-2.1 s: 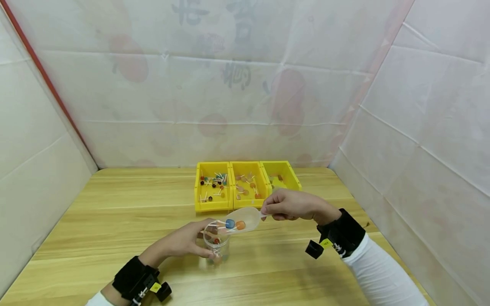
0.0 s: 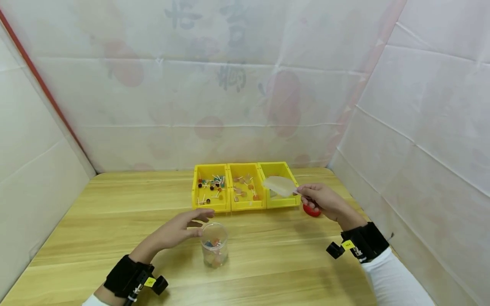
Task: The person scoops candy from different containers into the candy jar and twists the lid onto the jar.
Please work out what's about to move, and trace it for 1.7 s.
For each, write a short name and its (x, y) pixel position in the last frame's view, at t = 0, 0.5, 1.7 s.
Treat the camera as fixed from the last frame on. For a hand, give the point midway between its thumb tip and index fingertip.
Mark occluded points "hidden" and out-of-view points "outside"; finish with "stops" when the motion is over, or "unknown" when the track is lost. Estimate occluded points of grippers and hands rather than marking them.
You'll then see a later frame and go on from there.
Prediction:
left hand: (212, 224) (203, 203) (195, 192)

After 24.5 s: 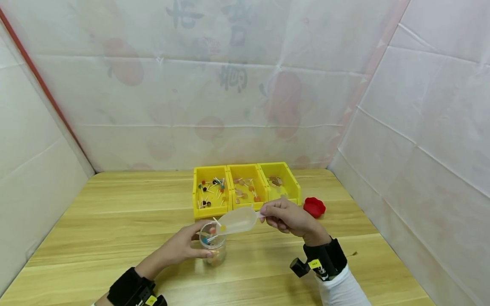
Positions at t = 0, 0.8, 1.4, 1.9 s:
translucent plastic scoop: (240, 220) (240, 224) (244, 216) (251, 195)
left hand: (218, 240) (218, 241) (218, 241) (211, 225)
right hand: (267, 219) (266, 223) (271, 218) (276, 205)

